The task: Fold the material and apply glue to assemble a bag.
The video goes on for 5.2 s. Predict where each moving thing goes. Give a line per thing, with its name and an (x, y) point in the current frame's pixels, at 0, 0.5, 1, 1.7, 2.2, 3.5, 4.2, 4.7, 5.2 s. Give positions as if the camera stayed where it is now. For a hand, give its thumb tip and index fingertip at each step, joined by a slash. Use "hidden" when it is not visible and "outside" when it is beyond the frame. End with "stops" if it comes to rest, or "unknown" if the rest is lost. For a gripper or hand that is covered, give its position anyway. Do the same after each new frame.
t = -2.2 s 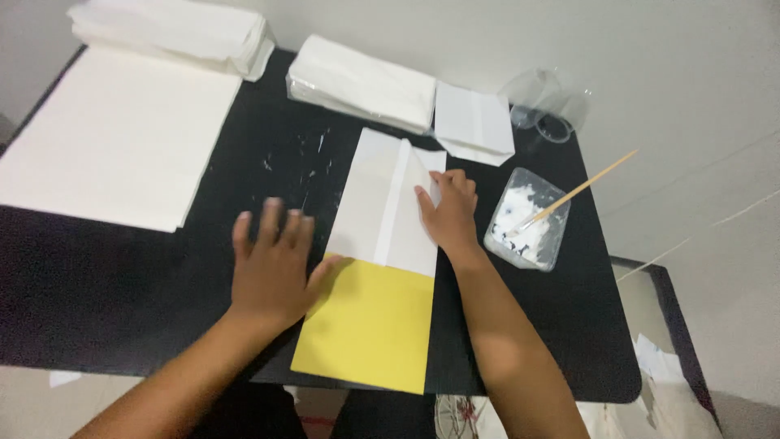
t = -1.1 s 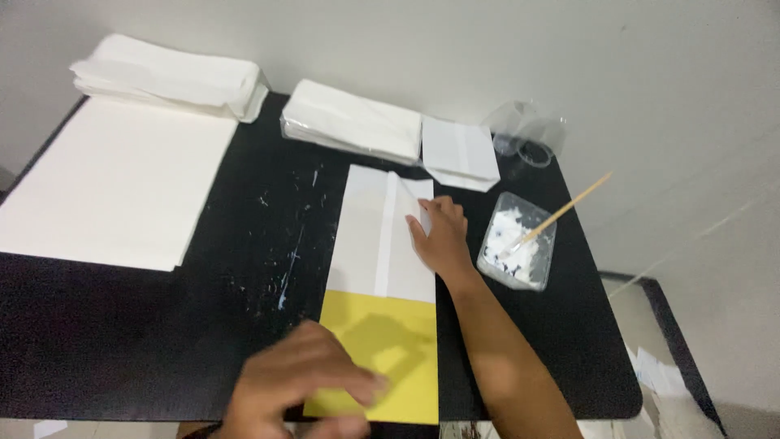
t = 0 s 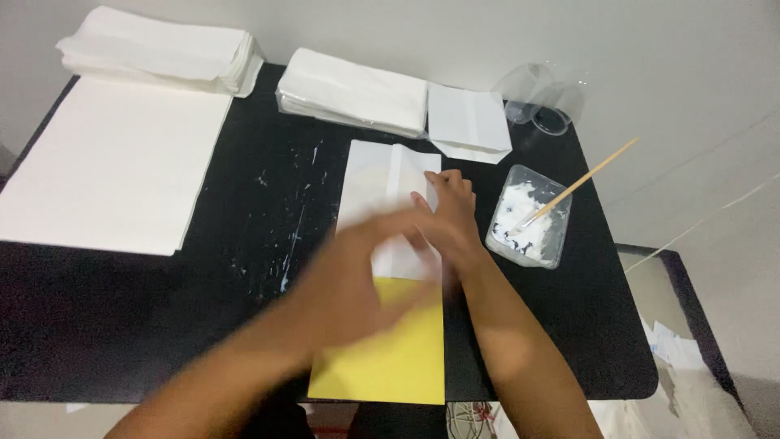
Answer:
white paper bag with yellow card insert: (388, 263) (387, 264) (385, 264) (380, 264) (381, 256) (385, 253) stops
left hand: (429, 274)/(455, 254) (371, 188)/(364, 166) (371, 188)/(365, 168) (372, 185)/(378, 169) (412, 174)/(406, 175) (392, 194)/(380, 146) (394, 205)/(404, 189) (399, 198)/(406, 193) (406, 201)/(408, 194)
right hand: (416, 195)/(426, 176) (413, 193)/(424, 177) (416, 189)/(425, 178) (417, 193)/(426, 189) (424, 196)/(427, 193) (430, 192)/(431, 191) (428, 193)/(427, 190) (437, 192)/(433, 181) (439, 192)/(435, 179)

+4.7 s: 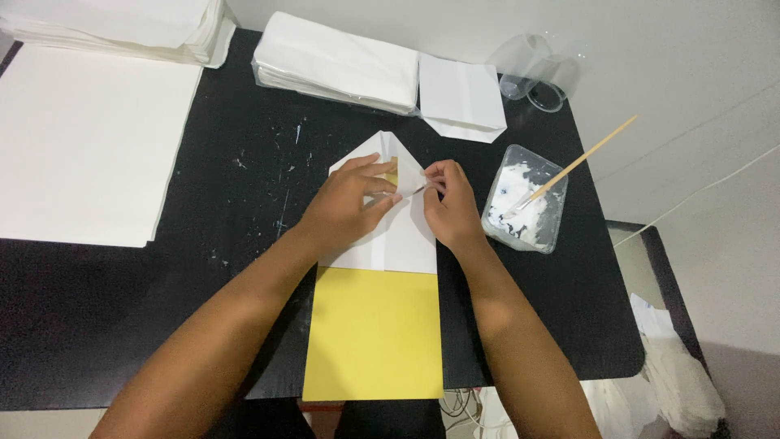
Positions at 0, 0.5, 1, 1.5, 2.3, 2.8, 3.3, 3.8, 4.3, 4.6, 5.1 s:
left hand: (393, 197)/(400, 191) (400, 200)/(402, 191) (383, 224)/(386, 187) (379, 223)/(390, 197) (391, 201)/(393, 192) (389, 205)/(387, 200) (394, 232)/(381, 187) (401, 258)/(379, 202) (386, 254)/(382, 210) (360, 232)/(369, 212) (386, 207)/(396, 163)
right hand: (432, 187)/(429, 174) (434, 186)/(431, 172) (416, 187)/(419, 169) (407, 185)/(409, 167) (425, 177)/(423, 159) (413, 181)/(420, 166) (410, 188)/(418, 169) (406, 192)/(416, 170) (377, 203)/(399, 168) (375, 210)/(399, 166) (376, 214)/(398, 165)

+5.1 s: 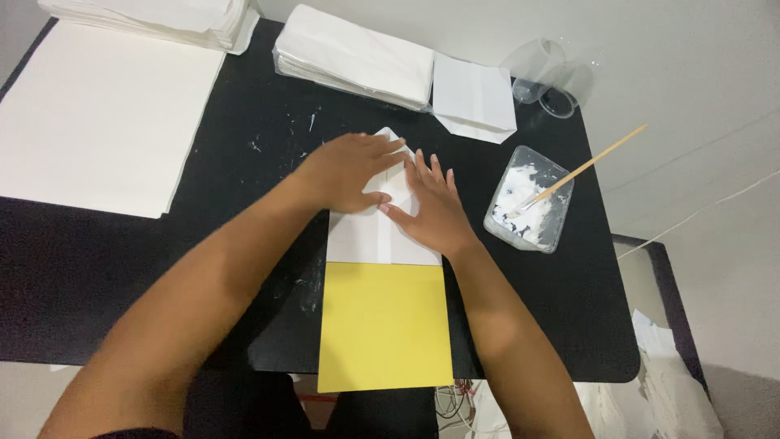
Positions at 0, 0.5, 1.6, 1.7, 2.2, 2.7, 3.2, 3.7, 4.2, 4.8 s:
white paper bag with yellow card insert: (384, 254) (382, 259) (384, 260) (383, 258) (384, 254) (388, 252) (388, 253) (385, 258) (382, 287) (388, 285)
left hand: (390, 198)/(404, 157) (401, 220)/(408, 153) (406, 218)/(410, 153) (405, 217)/(412, 153) (389, 232)/(402, 205) (390, 202)/(393, 194) (370, 196)/(379, 180) (373, 200)/(381, 191) (378, 210)/(385, 195) (381, 209)/(384, 201)
right hand: (381, 205)/(406, 160) (392, 190)/(412, 163) (408, 188)/(411, 167) (409, 187)/(411, 166) (408, 187)/(411, 165) (410, 186)/(415, 162) (403, 208)/(390, 188) (391, 207)/(386, 205) (400, 200)/(396, 193) (401, 195)/(402, 183)

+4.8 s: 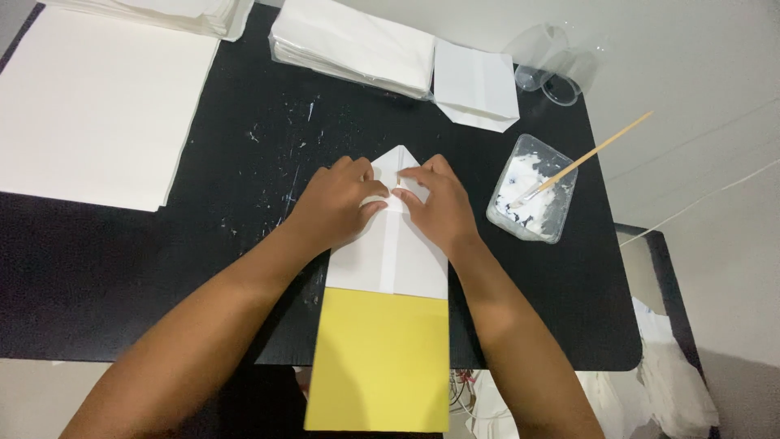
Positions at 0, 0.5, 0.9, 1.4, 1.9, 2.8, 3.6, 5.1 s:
white paper bag with yellow card insert: (388, 282) (386, 289) (386, 293) (397, 307) (397, 318) (397, 310) (399, 313) (402, 304)
left hand: (381, 204)/(383, 196) (378, 200)/(373, 164) (385, 201)/(371, 158) (388, 213)/(380, 167) (393, 190)/(388, 189) (388, 187)/(382, 153) (396, 178)/(403, 160) (390, 187)/(388, 159)
right hand: (401, 189)/(401, 177) (406, 199)/(431, 177) (407, 198)/(422, 174) (401, 203)/(411, 162) (375, 226)/(382, 174) (385, 213)/(394, 185) (391, 203)/(402, 173) (403, 196)/(416, 163)

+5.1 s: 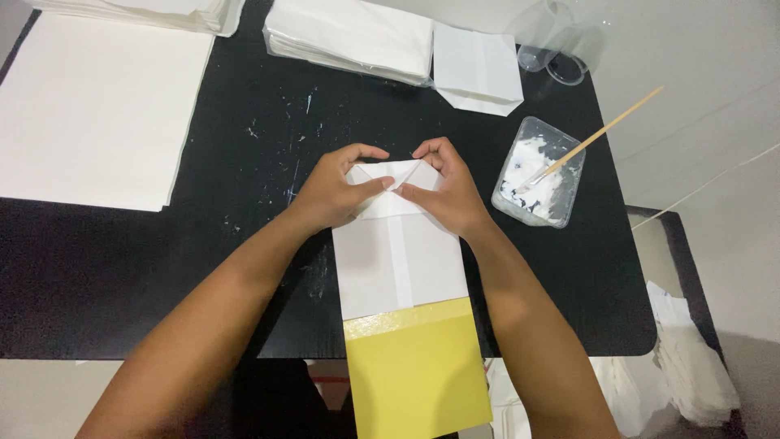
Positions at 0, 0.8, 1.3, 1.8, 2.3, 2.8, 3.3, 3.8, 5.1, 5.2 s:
white paper bag with yellow card insert: (405, 299) (406, 297) (399, 300) (397, 301) (397, 302) (390, 286) (381, 283) (372, 273) stops
long wooden glue brush: (591, 139) (591, 139) (591, 139) (591, 139) (591, 139) (591, 139) (591, 139) (591, 139) (631, 103) (650, 105)
left hand: (387, 180)/(385, 152) (389, 193)/(388, 143) (389, 187)/(387, 131) (366, 158)/(376, 144) (389, 196)/(385, 156) (393, 205)/(374, 144) (377, 205)/(379, 186) (374, 200)/(387, 183) (387, 201)/(395, 181) (391, 206)/(396, 183)
right hand: (402, 189)/(414, 155) (421, 160)/(425, 146) (397, 186)/(413, 143) (397, 186)/(413, 143) (419, 163)/(411, 143) (427, 153)/(431, 138) (415, 157)/(412, 144) (622, 108)/(649, 93) (591, 118)/(579, 114) (606, 117)/(597, 110)

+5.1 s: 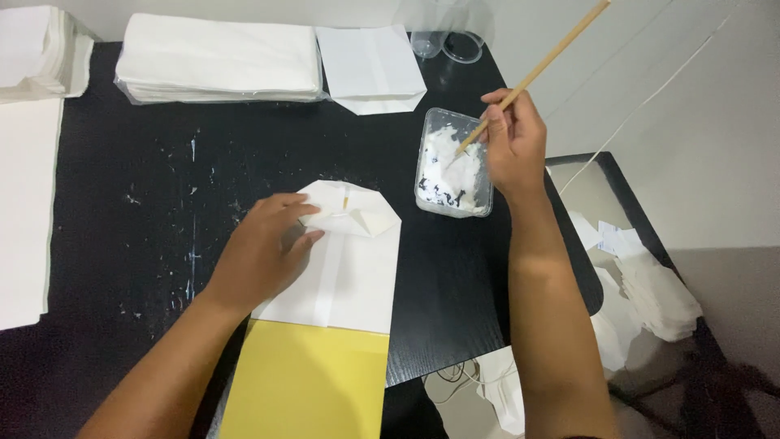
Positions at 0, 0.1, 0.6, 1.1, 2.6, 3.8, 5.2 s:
long wooden glue brush: (528, 82) (545, 81) (524, 86) (562, 83) (446, 139) (438, 149) (440, 153)
left hand: (314, 237)/(318, 213) (320, 241)/(320, 215) (317, 248)/(318, 210) (324, 247)/(322, 212) (326, 303)/(329, 259) (325, 297)/(334, 265) (320, 294)/(331, 266)
right hand: (495, 103)/(484, 101) (508, 100)/(499, 94) (492, 106)/(482, 104) (527, 94)/(527, 87) (402, 159)/(407, 144) (393, 173)/(399, 156) (399, 184)/(403, 163)

